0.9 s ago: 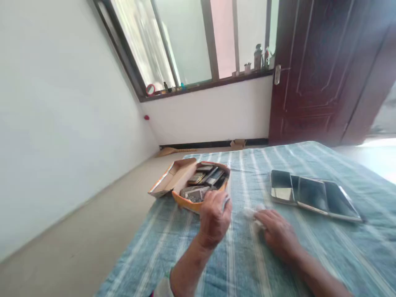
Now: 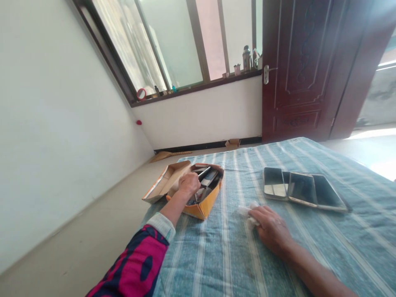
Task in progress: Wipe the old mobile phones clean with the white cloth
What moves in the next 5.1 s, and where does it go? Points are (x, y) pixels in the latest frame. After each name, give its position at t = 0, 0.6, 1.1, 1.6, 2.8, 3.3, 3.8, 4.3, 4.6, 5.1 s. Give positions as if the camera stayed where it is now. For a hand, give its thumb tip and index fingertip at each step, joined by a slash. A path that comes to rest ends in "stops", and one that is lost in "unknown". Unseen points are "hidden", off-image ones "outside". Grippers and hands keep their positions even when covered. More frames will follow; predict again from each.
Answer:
black mobile phone: (203, 173) (206, 172) (237, 201) (237, 207) (248, 223) (244, 224) (244, 226) (248, 221) stops
white cloth: (248, 216) (248, 216) (266, 199) (264, 194) (265, 199) (257, 208) (250, 209) (236, 221) (236, 222) (241, 222)
left hand: (199, 181)/(196, 182) (201, 174)/(200, 176) (230, 205)/(232, 208) (233, 212)/(234, 217) (242, 240)/(236, 212) (239, 239)/(233, 207) (242, 243)/(230, 207) (235, 235)/(228, 204) (233, 234)/(231, 206) (241, 240)/(234, 210)
right hand: (260, 222)/(247, 218) (260, 222)/(247, 218) (271, 202)/(263, 195) (272, 201)/(263, 195) (271, 205)/(264, 198) (266, 216)/(251, 204) (258, 221)/(245, 219) (236, 240)/(230, 250) (241, 244)/(230, 252) (243, 236)/(235, 238)

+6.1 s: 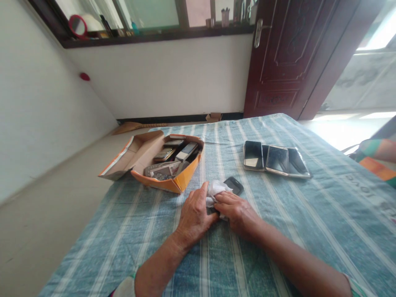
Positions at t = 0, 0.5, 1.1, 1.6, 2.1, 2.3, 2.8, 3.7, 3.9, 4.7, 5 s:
white cloth: (218, 191) (217, 192) (228, 182) (217, 197) (229, 186) (233, 182) (218, 191) (217, 189) (221, 187) (219, 187) (230, 180)
left hand: (213, 211)/(209, 182) (216, 210)/(209, 183) (217, 215)/(209, 183) (211, 210)/(209, 182) (216, 216)/(209, 184) (216, 216)/(211, 184) (212, 212)/(211, 184) (215, 212)/(209, 183) (217, 215)/(207, 184) (216, 210)/(209, 188) (217, 211)/(209, 199)
right hand: (220, 210)/(215, 215) (219, 207)/(212, 208) (230, 198)/(223, 197) (215, 216)/(209, 218) (232, 199)/(226, 197) (236, 193)/(230, 191) (218, 210)/(212, 209) (220, 207)/(212, 205) (225, 202)/(216, 199) (226, 201)/(214, 195) (231, 193)/(225, 176)

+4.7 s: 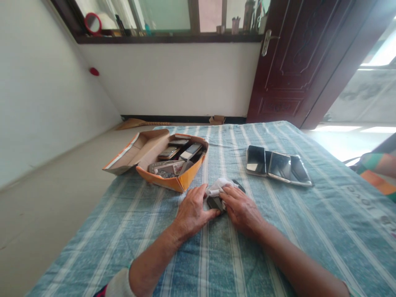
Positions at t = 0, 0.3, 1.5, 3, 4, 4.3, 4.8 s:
white cloth: (221, 188) (232, 183) (237, 177) (239, 175) (241, 179) (242, 178) (234, 181)
left hand: (217, 212)/(211, 189) (217, 212)/(210, 200) (212, 204)/(214, 200) (212, 204)/(210, 181) (213, 204)/(211, 182) (212, 203)/(210, 183) (218, 199)/(218, 190)
right hand: (227, 202)/(216, 196) (233, 196)/(228, 178) (247, 187)/(234, 180) (245, 186)/(232, 178) (245, 184)/(237, 174) (242, 183)/(238, 172) (238, 186)/(232, 176)

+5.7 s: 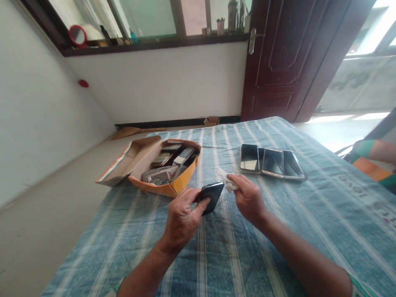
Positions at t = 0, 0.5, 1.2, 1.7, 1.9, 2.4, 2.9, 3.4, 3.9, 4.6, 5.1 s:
white cloth: (228, 181) (215, 182) (222, 185) (215, 187) (213, 190) (211, 191) (221, 186) (221, 190) (224, 185) (214, 184) (226, 177)
right hand: (237, 184)/(224, 177) (226, 194)/(211, 184) (228, 191)/(218, 183) (225, 197)/(213, 185) (225, 202)/(211, 186) (223, 204)/(209, 189) (229, 194)/(219, 184) (228, 196)/(216, 188) (232, 187)/(221, 189) (213, 204)/(205, 193) (232, 190)/(221, 181)

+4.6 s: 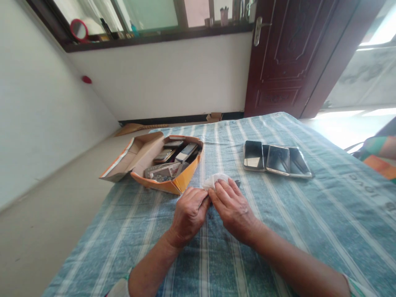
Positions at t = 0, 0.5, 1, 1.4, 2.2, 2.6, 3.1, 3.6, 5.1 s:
black mobile phone: (212, 196) (215, 195) (215, 196) (218, 194) (219, 193) (220, 192) (220, 192) (220, 192) (205, 200)
white cloth: (217, 181) (229, 174) (222, 178) (231, 177) (233, 179) (234, 181) (236, 176) (234, 183) (211, 179)
right hand: (216, 202)/(208, 191) (235, 188)/(224, 179) (227, 192)/(217, 184) (242, 188)/(227, 175) (241, 187)/(231, 174) (241, 189)/(230, 180) (241, 186)/(233, 175) (237, 186)/(230, 183) (218, 198)/(210, 186)

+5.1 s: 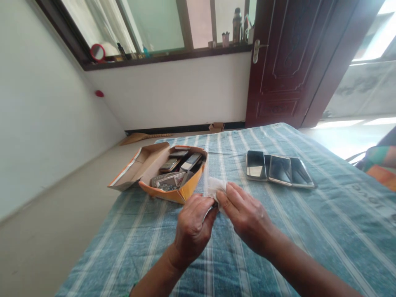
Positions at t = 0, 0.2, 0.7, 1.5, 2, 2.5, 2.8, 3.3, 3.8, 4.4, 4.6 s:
black mobile phone: (211, 208) (214, 205) (208, 208) (210, 209) (218, 199) (217, 201) (218, 201) (218, 200) (217, 200) (222, 200) (222, 205)
white cloth: (217, 188) (224, 181) (212, 188) (213, 189) (226, 182) (221, 181) (231, 179) (226, 188) (229, 202) (239, 192) (234, 194)
right hand: (224, 206)/(215, 195) (231, 196)/(222, 188) (220, 209)/(212, 197) (221, 208)/(213, 198) (237, 189)/(227, 186) (229, 197)/(220, 187) (242, 190)/(229, 178) (237, 197)/(221, 190) (235, 205)/(223, 205) (242, 192)/(233, 195) (241, 195)/(234, 201)

